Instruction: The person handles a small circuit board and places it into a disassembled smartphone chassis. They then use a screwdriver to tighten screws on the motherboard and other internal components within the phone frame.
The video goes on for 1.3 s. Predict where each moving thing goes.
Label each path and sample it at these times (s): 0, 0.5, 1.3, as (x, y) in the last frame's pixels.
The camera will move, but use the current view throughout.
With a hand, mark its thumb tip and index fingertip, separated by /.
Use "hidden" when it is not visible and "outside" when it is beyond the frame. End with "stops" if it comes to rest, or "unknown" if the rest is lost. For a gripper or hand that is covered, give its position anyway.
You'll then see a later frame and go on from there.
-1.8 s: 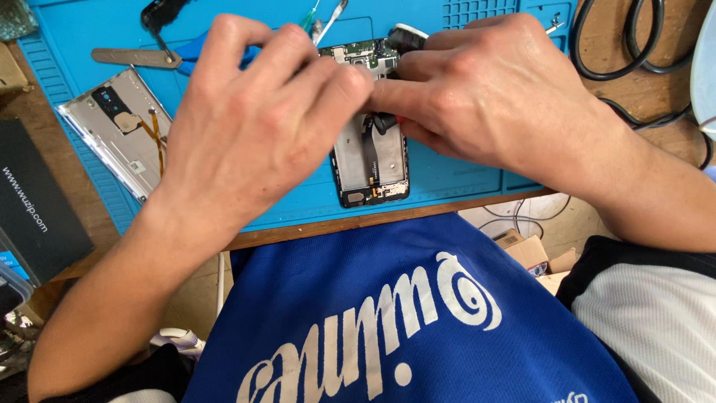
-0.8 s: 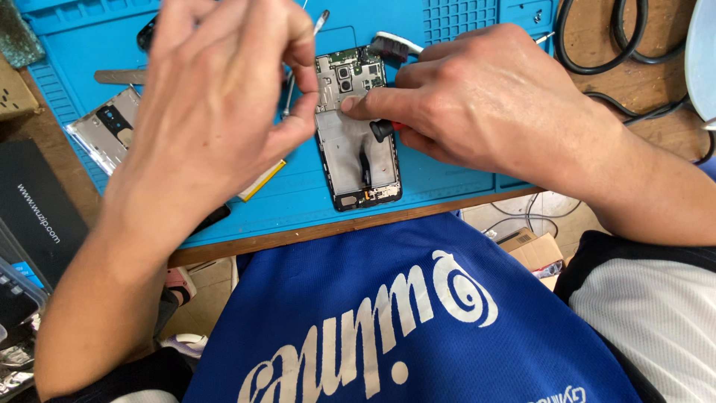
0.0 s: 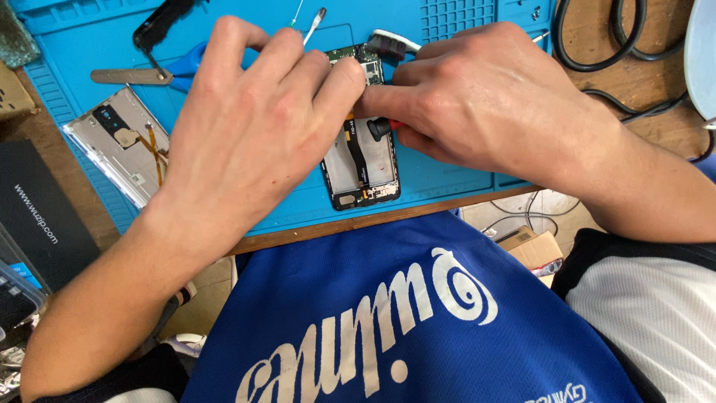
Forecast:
red and black screwdriver: (393, 125) (393, 125) (395, 89)
left hand: (322, 57)/(321, 88) (299, 80)/(320, 62) (290, 69)/(282, 98)
right hand: (405, 113)/(385, 104) (406, 112)/(362, 102) (374, 93)/(367, 60)

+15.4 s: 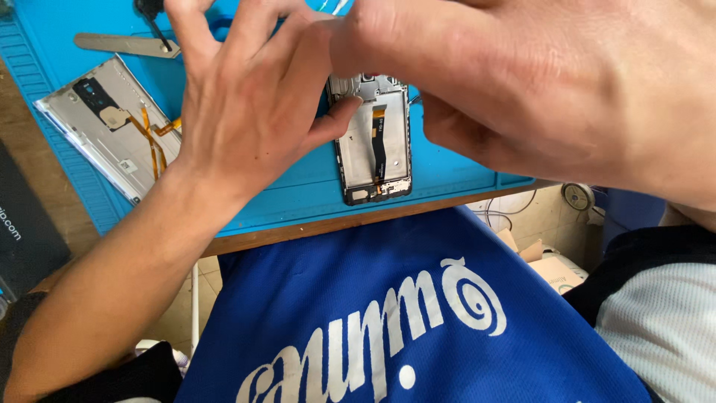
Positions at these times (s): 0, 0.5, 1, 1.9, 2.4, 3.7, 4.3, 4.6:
red and black screwdriver: hidden hidden (557, 34) (489, 28) (436, 123) (424, 157) stops
white and purple toothbrush: hidden hidden (473, 79) (456, 15) (494, 48) stops
black flex cable with orange connector: (378, 143) (378, 143) (378, 143) (386, 243) (395, 212) (379, 162) stops
left hand: (345, 78)/(309, 57) (350, 77)/(313, 39) (327, 75)/(335, 93) (367, 189)/(386, 200) (355, 169)/(380, 189) (339, 95)/(342, 10) (394, 48)/(404, 48) (402, 49)/(420, 38)

